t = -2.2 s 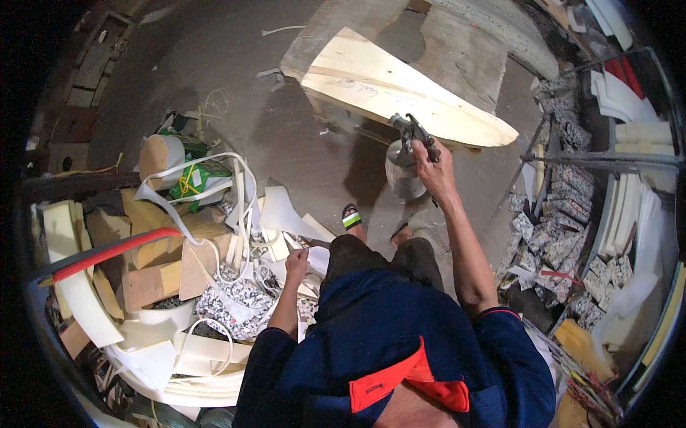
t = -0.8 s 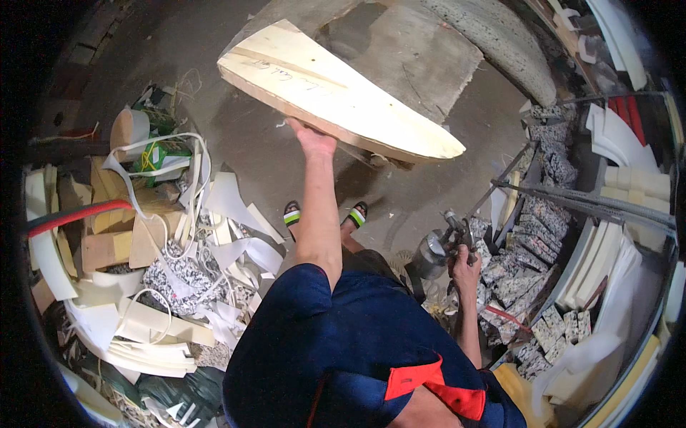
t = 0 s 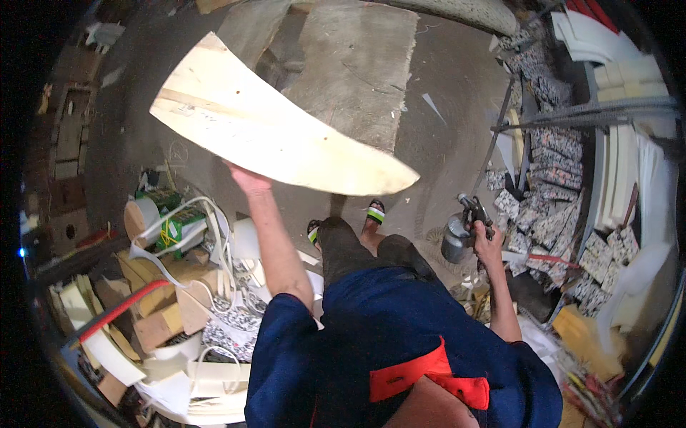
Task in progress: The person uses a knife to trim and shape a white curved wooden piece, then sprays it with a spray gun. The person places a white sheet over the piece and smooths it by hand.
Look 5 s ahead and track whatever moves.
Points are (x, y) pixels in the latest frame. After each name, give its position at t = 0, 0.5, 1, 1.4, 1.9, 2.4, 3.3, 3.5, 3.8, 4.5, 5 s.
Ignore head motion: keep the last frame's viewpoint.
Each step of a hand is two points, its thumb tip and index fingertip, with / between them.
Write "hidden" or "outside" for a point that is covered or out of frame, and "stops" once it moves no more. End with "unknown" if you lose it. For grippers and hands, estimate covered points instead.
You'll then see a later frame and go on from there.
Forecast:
curved pale wooden piece: (263, 128) (313, 95) (330, 128) (328, 106) stops
metal spray gun with canister: (463, 230) (427, 257) (375, 281) (380, 266) (385, 224) (376, 233) (324, 216) (312, 215) (317, 207) (287, 199) (281, 209)
left hand: (222, 153)/(240, 129) (277, 59)/(294, 77) (331, 84)/(326, 101) (229, 10)/(234, 9) (202, 259)/(198, 262) (212, 286)/(211, 288) (196, 268)/(195, 268) (195, 265)/(195, 264) (196, 264)/(196, 263) (203, 265)/(202, 263) (203, 263)/(202, 261)
right hand: (476, 220)/(470, 227) (442, 251)/(436, 255) (386, 285)/(381, 288) (381, 275)/(389, 268) (382, 223)/(393, 223) (380, 227)/(386, 229) (333, 217)/(338, 222) (329, 219)/(330, 221) (318, 205)/(329, 207) (288, 203)/(300, 204) (284, 207)/(294, 214)

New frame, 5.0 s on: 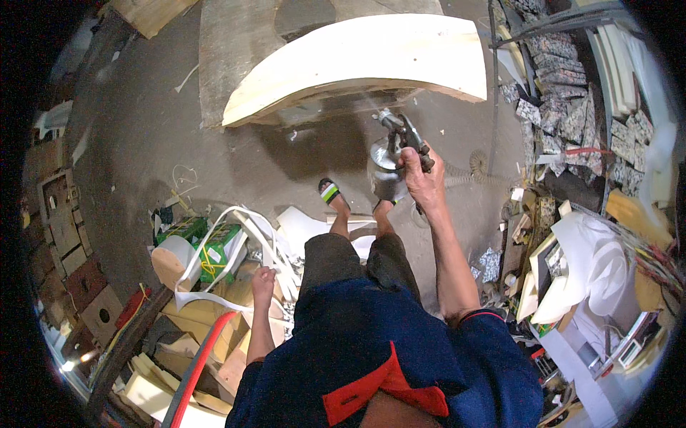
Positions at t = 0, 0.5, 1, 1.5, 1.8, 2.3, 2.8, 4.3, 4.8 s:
metal spray gun with canister: (392, 153) (441, 159) (472, 166) (473, 158) (476, 146) (479, 135) (451, 145) (284, 173) (284, 168)
left hand: (273, 271)/(269, 270) (270, 259)/(267, 257) (269, 255)/(267, 254) (275, 257)/(271, 255) (276, 258)/(273, 257) (275, 259)/(273, 258) (278, 256)/(276, 254) (285, 270)/(283, 270) (286, 268)/(284, 268)
right hand: (403, 147)/(404, 155) (458, 152)/(450, 161) (488, 159)/(480, 165) (492, 152)/(483, 158) (498, 134)/(490, 141) (501, 120)/(492, 130) (473, 133)/(465, 144) (284, 163)/(300, 165) (283, 156)/(296, 154)

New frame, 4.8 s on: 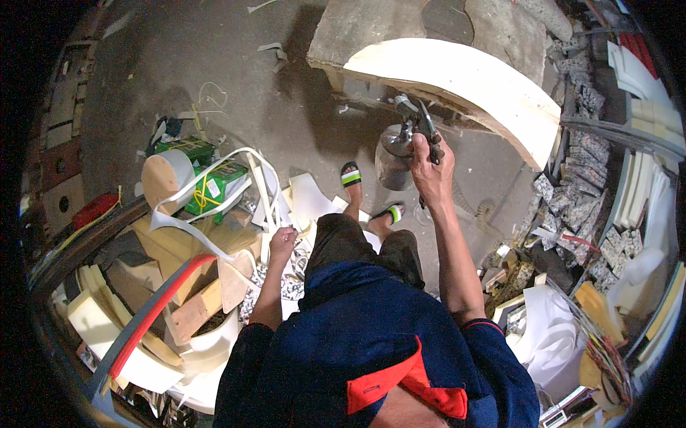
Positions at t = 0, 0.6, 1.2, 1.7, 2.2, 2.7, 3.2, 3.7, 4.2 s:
metal spray gun with canister: (400, 144) (410, 141) (494, 153) (558, 189) (573, 208) (573, 198) (581, 186) (567, 219) (544, 250)
left hand: (296, 233)/(292, 231) (298, 230)/(294, 230) (312, 232)/(307, 232) (353, 207)/(346, 206) (360, 206)/(351, 207) (358, 217)/(350, 218) (355, 223)/(347, 223) (361, 214)/(351, 212) (348, 243)/(342, 241)
right hand: (411, 135)/(414, 138) (414, 130)/(416, 131) (472, 143)/(471, 142) (537, 178)/(528, 175) (563, 200)/(554, 196) (567, 185)/(561, 189) (576, 174)/(573, 177) (566, 203)/(558, 205) (547, 240)/(536, 238)

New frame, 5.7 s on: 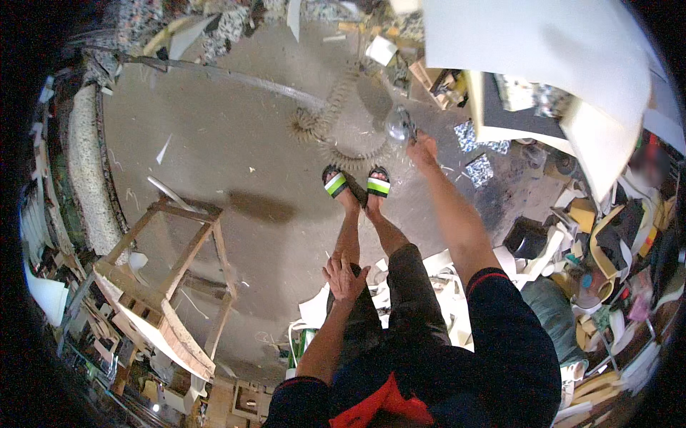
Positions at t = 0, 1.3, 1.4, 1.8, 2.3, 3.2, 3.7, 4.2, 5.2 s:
metal spray gun with canister: (400, 126) (374, 100) (372, 99) (371, 102) (371, 102) (371, 102) hidden hidden hidden
large white foam sheet: (536, 45) (536, 45) (536, 45) (536, 45) (536, 45) outside hidden (594, 130) outside
left hand: (367, 267)/(341, 252) (358, 263)/(333, 250) (358, 262)/(332, 250) (354, 250)/(333, 239) (281, 189)/(280, 196) (358, 130)/(335, 113) unknown
right hand: (409, 139)/(414, 135) (374, 122)/(381, 123) (372, 121)/(382, 120) (376, 139)/(397, 133) (471, 195)/(475, 192) unknown

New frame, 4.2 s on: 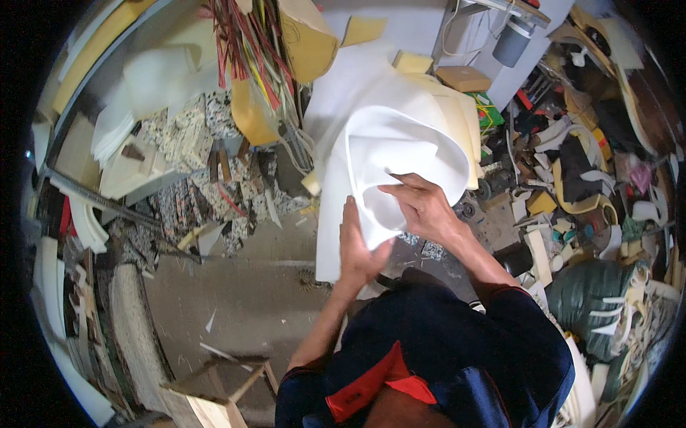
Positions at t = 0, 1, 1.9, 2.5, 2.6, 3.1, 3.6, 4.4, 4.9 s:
large white foam sheet: (386, 177) (294, 357) (381, 416) (419, 399) (422, 397) (430, 398) (440, 396) outside outside
right hand: (405, 201)/(387, 186) (419, 229)/(417, 233) (414, 360)/(411, 353) (415, 362)/(421, 352) (404, 353)/(404, 346) (355, 337)/(352, 337) (323, 369)/(317, 370) (488, 409)/(471, 418) (305, 421)/(280, 404)

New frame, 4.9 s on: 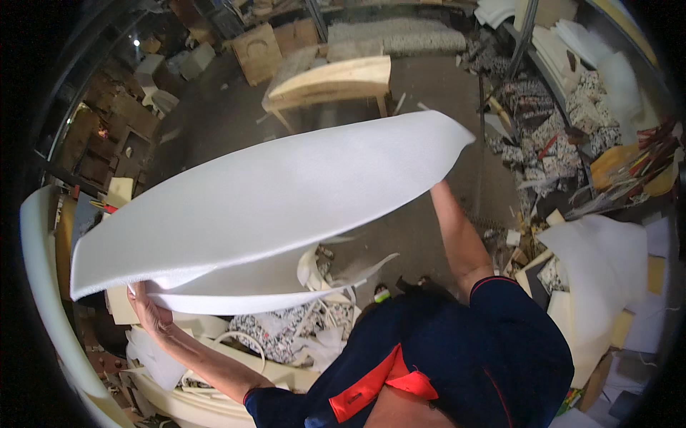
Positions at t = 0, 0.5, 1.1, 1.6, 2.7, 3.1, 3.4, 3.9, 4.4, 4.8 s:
large white foam sheet: (273, 203) (268, 158) (306, 182) (328, 211) (304, 204) (297, 195) (309, 181) (315, 138) (312, 111) (318, 105)
left hand: (135, 273)/(136, 265) (151, 240)/(155, 237) (202, 249)/(200, 242) (232, 272)/(231, 268) (192, 266)/(194, 259) (198, 252)/(200, 249) (211, 228)/(212, 226) (222, 165)/(220, 168) (233, 135)/(232, 139) (239, 124)/(238, 128)
right hand: (408, 130)/(423, 120) (420, 60)/(418, 60) (468, 118)/(466, 115) (469, 182)/(467, 177) (424, 188)/(422, 187) (418, 183)/(416, 186) (421, 170)/(420, 173) (408, 122)/(407, 126) (396, 102)/(396, 105) (387, 98)/(387, 102)

